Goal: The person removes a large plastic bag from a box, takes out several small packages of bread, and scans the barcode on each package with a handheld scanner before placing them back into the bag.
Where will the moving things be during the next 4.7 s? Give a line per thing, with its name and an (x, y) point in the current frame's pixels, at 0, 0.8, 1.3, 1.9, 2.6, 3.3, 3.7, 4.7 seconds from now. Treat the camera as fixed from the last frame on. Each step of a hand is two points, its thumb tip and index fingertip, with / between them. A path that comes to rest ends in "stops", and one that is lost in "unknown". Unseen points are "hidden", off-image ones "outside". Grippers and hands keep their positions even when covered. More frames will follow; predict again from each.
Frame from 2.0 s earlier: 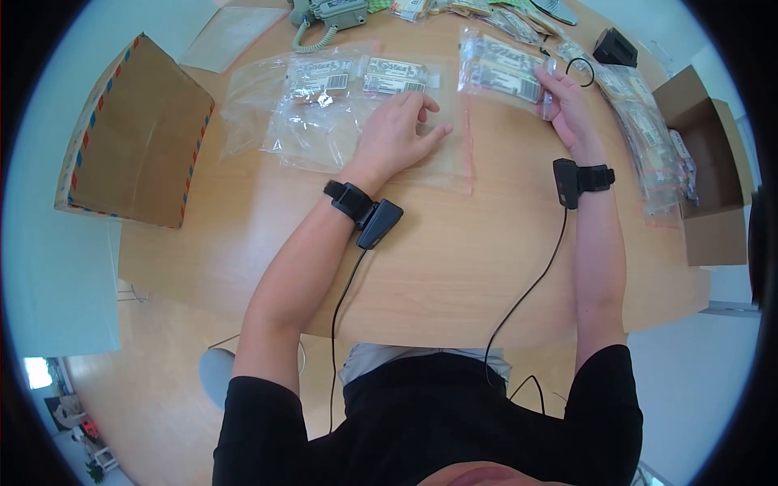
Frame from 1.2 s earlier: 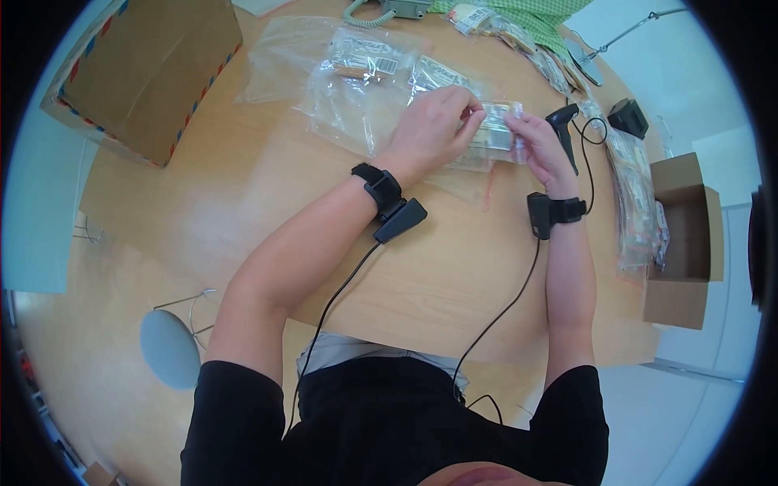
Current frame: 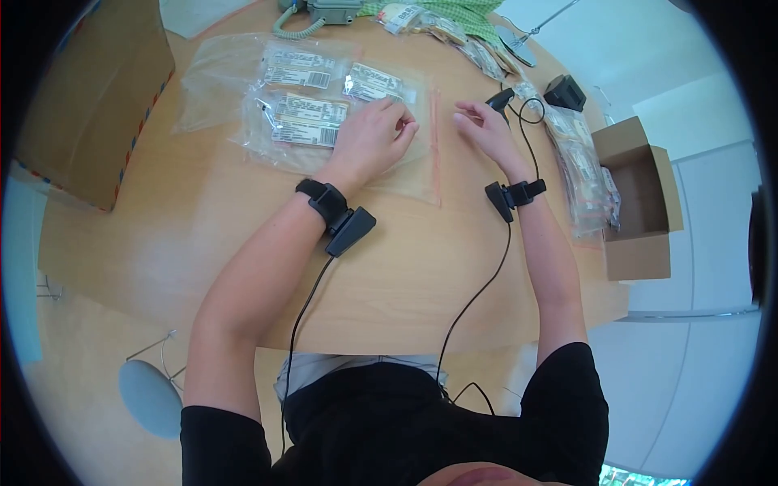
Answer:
black handheld barcode scanner: (501, 104) (501, 104) (501, 104) (518, 112) (529, 118) (526, 115) (510, 119) (508, 120)
small wrapped bread package: (483, 57) (483, 57) (487, 72) (470, 108) (440, 112) (445, 117) (449, 121) (434, 90)
left hand: (414, 125)/(403, 125) (414, 125)/(403, 126) (417, 124)/(405, 123) (420, 126)/(409, 92) (393, 121)/(424, 91) (424, 143)/(424, 97) (432, 148)/(425, 98) (425, 109)/(400, 71)
right hand: (455, 117)/(458, 107) (468, 89)/(477, 79) (474, 100)/(476, 92) (568, 100)/(521, 99) (513, 124)/(528, 108) (528, 122)/(518, 105) (508, 120)/(485, 111) (501, 121)/(516, 111)

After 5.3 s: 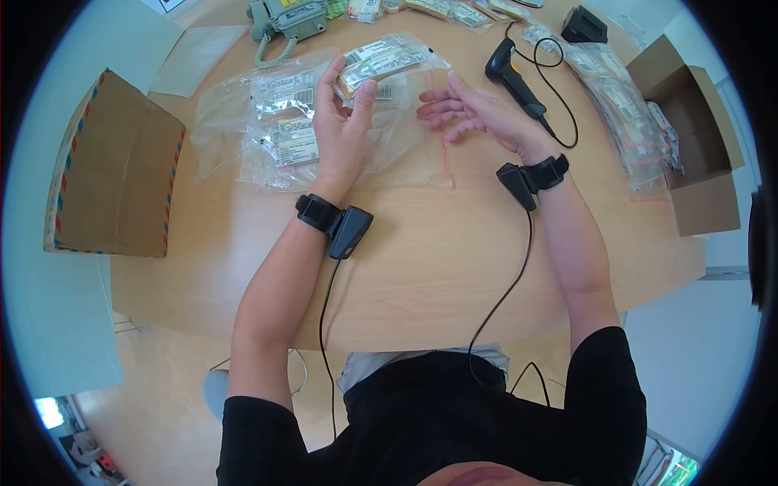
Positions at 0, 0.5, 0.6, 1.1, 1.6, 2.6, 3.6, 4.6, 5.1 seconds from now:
large clear plastic bag: (340, 122) (340, 122) (340, 122) (339, 123) (335, 125) (329, 124) (323, 130) (342, 132) (384, 30)
small wrapped bread package: (384, 63) (424, 89) (431, 89) (487, 85) (435, 111) (396, 142) hidden (345, 119) hidden
left hand: (373, 84)/(346, 62) (403, 105)/(382, 68) (417, 118)/(393, 75) (406, 127)/(395, 122) (400, 108)/(391, 108) (405, 115)/(395, 115) (354, 80)/(351, 83) (425, 125)/(416, 120) (417, 120)/(417, 102)
right hand: (448, 76)/(425, 99) (464, 57)/(438, 80) (458, 64)/(441, 75) (504, 61)/(497, 66) (451, 83)/(442, 91) (407, 136)/(409, 143) (430, 82)/(427, 96) (410, 64)/(385, 89) (461, 28)/(450, 20)

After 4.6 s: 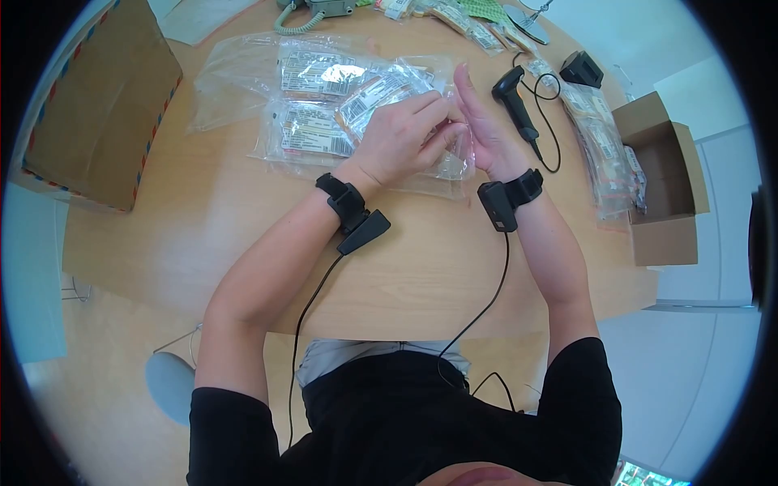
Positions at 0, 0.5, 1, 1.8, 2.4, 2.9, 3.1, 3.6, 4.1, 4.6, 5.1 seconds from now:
black handheld barcode scanner: (514, 101) (514, 101) (514, 101) (514, 101) (524, 102) (526, 92) (517, 70) (517, 70) (517, 70) (517, 70) (556, 110)
large clear plastic bag: (367, 115) (442, 33) (582, 85) (604, 139) (606, 148) stops
small wrapped bread package: hidden hidden hidden hidden hidden hidden hidden hidden (431, 68) (448, 101) (450, 110)
small wrapped bread package: hidden hidden hidden hidden hidden hidden hidden hidden (471, 61) (497, 85) (497, 85)
left hand: (460, 128)/(454, 122) (454, 122)/(463, 106) (417, 126)/(412, 102) (419, 120)/(413, 102) (408, 120)/(425, 99) (419, 124)/(413, 105) (417, 120)/(412, 100) (416, 118)/(410, 99) (416, 119)/(411, 100) (423, 118)/(412, 82) (429, 130)/(425, 90)
right hand: (459, 71)/(421, 86) (515, 55)/(504, 45) (629, 109)/(627, 105) (621, 150)/(612, 156) (509, 144)/(510, 123) (512, 122)/(521, 103) (471, 77)/(481, 49) (443, 38)/(459, 22) (455, 94)/(448, 71) (476, 123)/(472, 104) (534, 103)/(551, 85)

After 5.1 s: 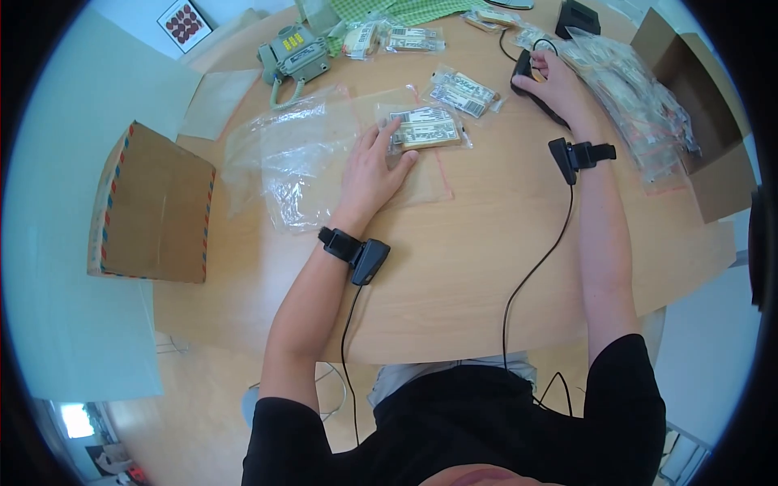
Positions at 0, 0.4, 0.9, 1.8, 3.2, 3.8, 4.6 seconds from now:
black handheld barcode scanner: (530, 80) (527, 79) (438, 106) (524, 77) (507, 75) stops
small wrapped bread package: (427, 129) (423, 128) (424, 131) (447, 147) (473, 112) (459, 130) (355, 138)
left hand: (414, 155)/(396, 120) (414, 155)/(395, 120) (415, 155)/(388, 120) (426, 170)/(412, 130) (414, 162)/(392, 123) (392, 140)/(389, 118) (392, 140)/(390, 116)
right hand: (517, 80)/(530, 52) (524, 96)/(529, 71) (457, 125)/(433, 83) (521, 95)/(533, 62) (485, 96)/(488, 92) (458, 105)/(461, 104) (417, 157)/(399, 142)

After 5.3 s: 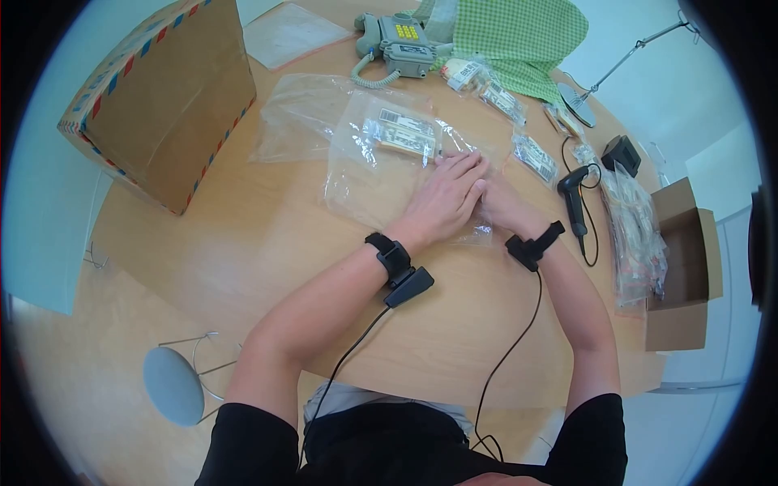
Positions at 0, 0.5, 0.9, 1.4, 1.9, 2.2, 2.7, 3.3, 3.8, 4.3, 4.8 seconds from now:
black handheld barcode scanner: (573, 198) (573, 198) (573, 198) (573, 198) (573, 198) (578, 189) (562, 184) (564, 184) stops
small wrapped bread package: (535, 158) (529, 151) (521, 165) (538, 158) (508, 188) (507, 186) (502, 184) (506, 191) (512, 200) (514, 190) (549, 175)
left hand: (480, 184)/(483, 160) (483, 195)/(478, 169) (484, 199)/(481, 171) (485, 200)/(484, 159) (489, 213)/(487, 166) (482, 208)/(484, 160) (478, 206)/(475, 154) (479, 212)/(482, 162) (483, 222)/(490, 173) (495, 219)/(501, 164) (487, 217)/(486, 171)
right hand: (459, 192)/(447, 165) (530, 168)/(539, 147) (529, 185)/(532, 173) (546, 178)/(540, 177) (541, 187)/(540, 181) (564, 195)/(586, 179) (560, 199)/(561, 168) (552, 198)/(566, 163) (551, 199)/(571, 171) (534, 179)/(528, 175) (568, 172)/(558, 171)

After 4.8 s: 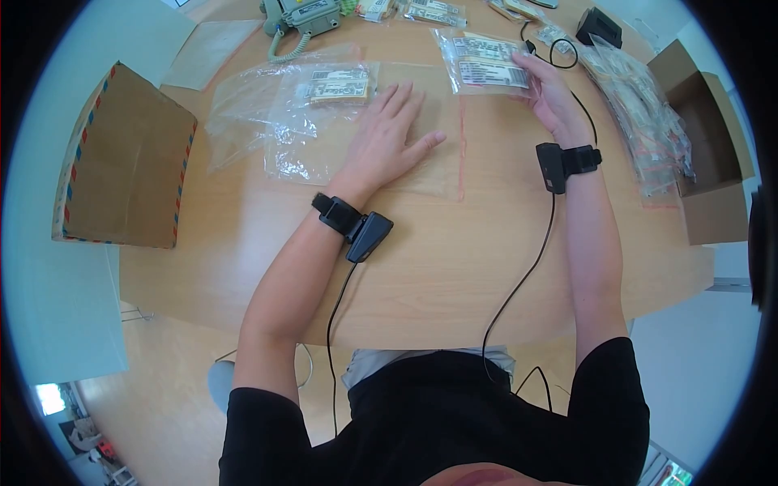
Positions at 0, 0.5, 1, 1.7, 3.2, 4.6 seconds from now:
small wrapped bread package: (489, 63) (498, 113) (439, 90) (383, 82) (392, 83) (392, 83)
small wrapped bread package: (434, 12) (434, 12) (434, 12) (434, 12) (444, 39) (480, 72)
left hand: (438, 135)/(417, 86) (414, 108)/(414, 86) (418, 108)/(417, 81) (417, 110)/(416, 83) (421, 116)/(415, 93) (422, 116)/(417, 87)
right hand: (518, 53)/(508, 56) (509, 82)/(502, 83) (468, 93)/(459, 93) (446, 94)/(456, 109) (463, 70)/(455, 54) (511, 88)/(506, 81)

